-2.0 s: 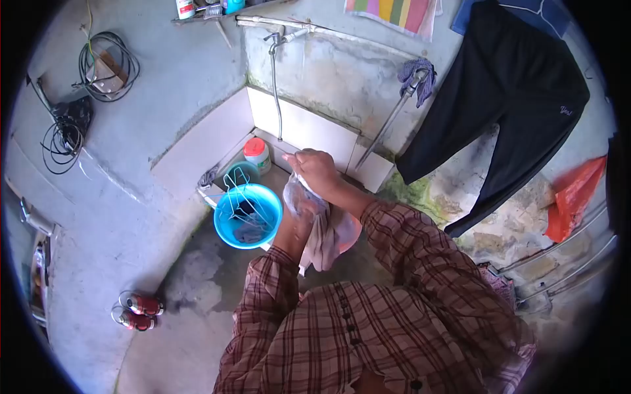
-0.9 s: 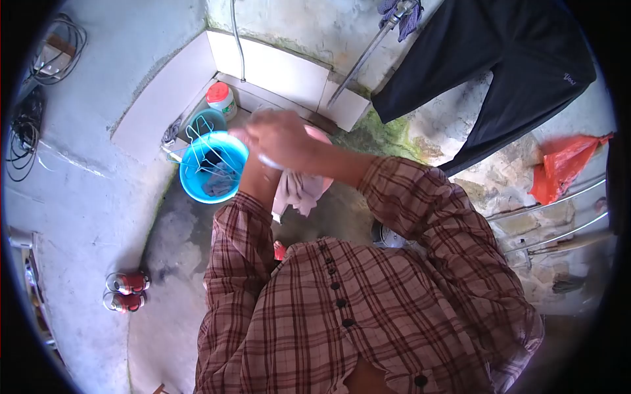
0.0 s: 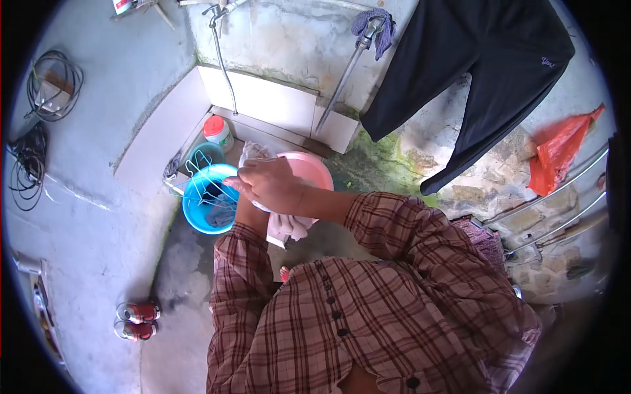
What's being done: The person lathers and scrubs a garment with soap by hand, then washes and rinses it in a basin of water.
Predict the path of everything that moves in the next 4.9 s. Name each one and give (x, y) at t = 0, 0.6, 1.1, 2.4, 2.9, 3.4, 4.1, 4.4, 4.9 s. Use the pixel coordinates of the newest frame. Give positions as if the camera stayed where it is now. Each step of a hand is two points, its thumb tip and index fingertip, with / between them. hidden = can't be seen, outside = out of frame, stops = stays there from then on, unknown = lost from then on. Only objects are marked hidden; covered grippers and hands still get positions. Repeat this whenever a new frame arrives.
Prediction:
pale pink garment: (282, 217) (284, 166) (275, 157) (274, 203) (281, 205) (277, 201) (280, 183) (278, 155) (267, 159)
left hand: (276, 151)/(273, 138) (259, 132)/(268, 132) (226, 125)/(235, 123) (277, 152)/(275, 139) (275, 162)/(276, 150) (278, 151)/(277, 139) (237, 125)/(252, 130) (263, 145)/(261, 147) (221, 135)/(232, 130)
right hand: (232, 175)/(254, 176) (259, 99)/(267, 107) (292, 100)/(298, 110) (235, 142)/(247, 145) (236, 146)/(246, 147) (238, 141)/(253, 145) (263, 146)/(270, 143) (287, 79)/(282, 80) (280, 99)/(276, 99)

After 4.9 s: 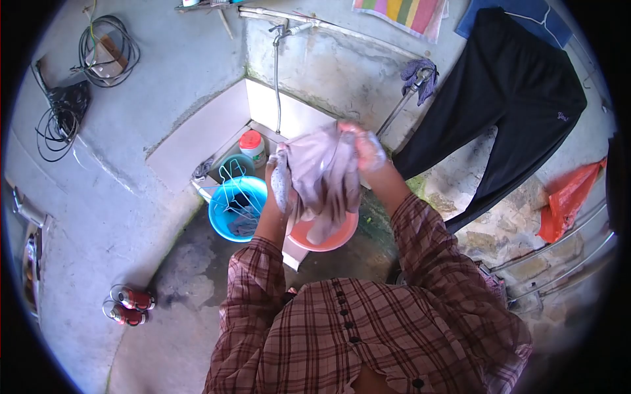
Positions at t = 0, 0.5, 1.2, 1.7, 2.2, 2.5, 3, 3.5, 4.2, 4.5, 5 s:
pale pink garment: (321, 177) (317, 213) (316, 222) (313, 233) (322, 193) (313, 187) (318, 182) (320, 212) (315, 198) (315, 227) (316, 192)
left hand: (283, 147)/(293, 145) (297, 154)/(307, 154) (326, 168)/(322, 162) (319, 168)/(320, 160) (312, 154)/(334, 157) (288, 147)/(294, 149) (296, 146)/(306, 149) (308, 163)/(317, 164) (322, 163)/(325, 154) (312, 164)/(322, 157) (315, 153)/(323, 153)
right hand: (343, 127)/(338, 126) (300, 158)/(301, 155) (290, 169)/(289, 169) (289, 181)/(283, 175) (310, 135)/(318, 147) (318, 163)/(324, 160) (318, 144)/(321, 147) (304, 165)/(303, 163) (302, 160)/(300, 158) (294, 176)/(291, 171) (314, 134)/(324, 146)

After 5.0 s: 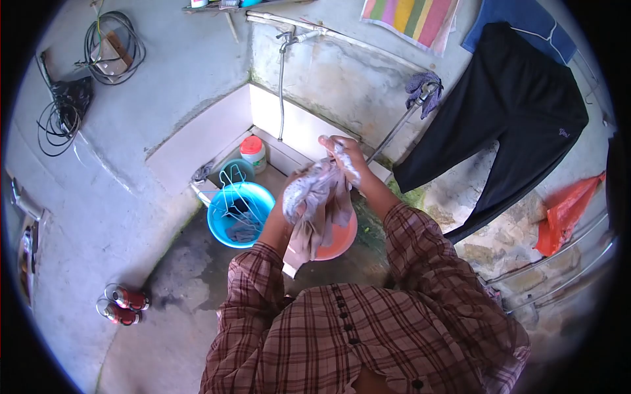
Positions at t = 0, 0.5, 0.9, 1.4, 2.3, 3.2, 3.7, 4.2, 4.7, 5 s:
pale pink garment: (319, 203) (322, 182) (318, 240) (315, 236) (325, 200) (321, 182) (339, 188) (338, 183) (353, 174) (357, 174)
left hand: (320, 164)/(328, 164) (294, 140)/(299, 143) (308, 162)/(314, 161) (325, 174)/(326, 165) (310, 156)/(332, 164) (278, 142)/(289, 140) (282, 144)/(287, 141) (287, 136)/(294, 134) (299, 131)/(298, 132) (302, 127)/(307, 127)
right hand: (320, 145)/(329, 157) (362, 139)/(350, 137) (292, 191)/(296, 191) (295, 189)/(294, 187) (334, 117)/(335, 136) (362, 126)/(352, 127) (357, 116)/(353, 122) (373, 136)/(363, 134) (374, 106)/(365, 109) (376, 104)/(367, 104)

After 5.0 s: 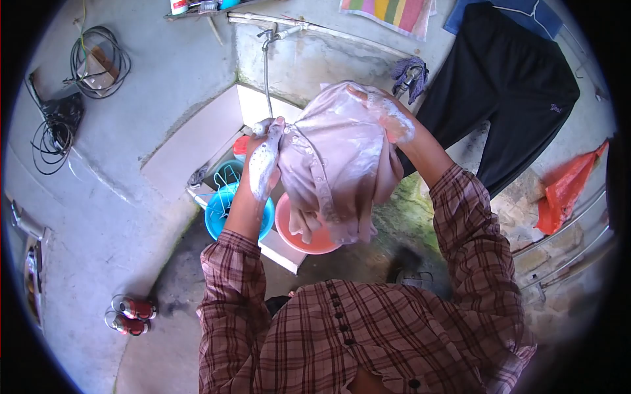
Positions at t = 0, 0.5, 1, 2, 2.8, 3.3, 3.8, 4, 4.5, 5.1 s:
pale pink garment: (338, 163) (339, 168) (338, 171) (327, 178) (324, 229) (316, 230) (312, 223) (321, 200) (315, 202) (305, 213)
left hand: (280, 121)/(286, 121) (302, 140)/(305, 133) (286, 118)/(290, 117) (302, 134)/(305, 133) (302, 159)/(310, 152) (296, 166)/(286, 158) (315, 159)/(316, 147) (317, 158)/(323, 144) (317, 158)/(321, 145) (311, 158)/(315, 147)
right hand: (350, 91)/(343, 93) (351, 93)/(344, 95) (346, 137)/(334, 111) (347, 107)/(341, 113) (294, 178)/(289, 175) (290, 180)/(283, 175) (292, 176)/(282, 167) (306, 150)/(300, 140) (302, 150)/(294, 144) (285, 165)/(281, 160)

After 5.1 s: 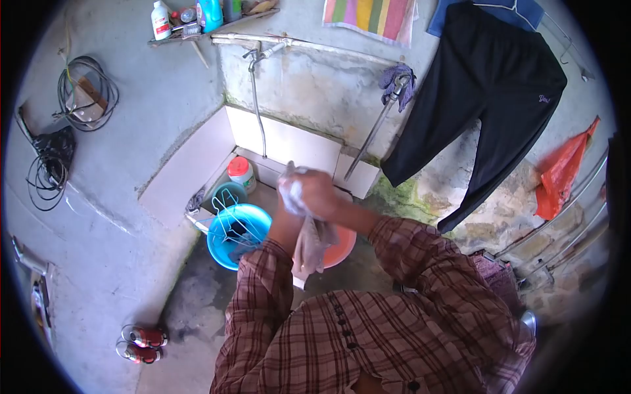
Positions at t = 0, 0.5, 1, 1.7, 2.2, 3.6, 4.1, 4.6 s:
pale pink garment: (311, 233) (315, 205) (320, 187) (341, 212) (333, 208) (327, 220) (316, 225) (316, 231)
left hand: (310, 178)/(312, 167) (318, 182)/(319, 174) (286, 158)/(288, 154) (308, 173)/(313, 169) (333, 186)/(329, 178) (314, 203)/(317, 199) (312, 212)/(316, 210) (315, 218)/(320, 215)
right hand: (287, 190)/(282, 185) (303, 144)/(312, 152) (339, 161)/(335, 158) (315, 175)/(310, 169) (312, 176)/(311, 172) (311, 203)/(311, 201) (307, 209)/(307, 209) (305, 215)/(308, 215)

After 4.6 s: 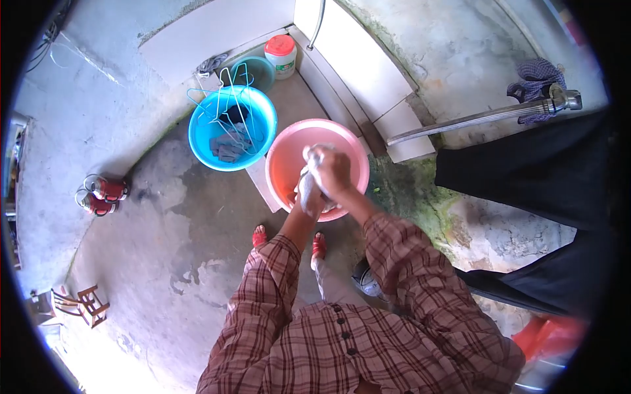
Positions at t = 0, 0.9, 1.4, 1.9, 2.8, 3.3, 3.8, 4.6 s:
pale pink garment: (313, 183) (309, 183) (314, 184) (316, 184) (321, 187) (327, 176) (321, 170) (321, 171)
left hand: (323, 165)/(332, 164) (309, 165)/(321, 165) (324, 170)/(325, 168) (312, 167)/(324, 166) (320, 170)/(328, 168) (311, 162)/(326, 158) (308, 160)/(325, 152) (320, 177)/(314, 153)
right hand: (309, 156)/(315, 157) (303, 178)/(304, 172) (313, 165)/(314, 165) (314, 165)/(315, 166) (312, 160)/(316, 163) (339, 128)/(341, 131) (340, 177)/(336, 174) (359, 161)/(351, 151)

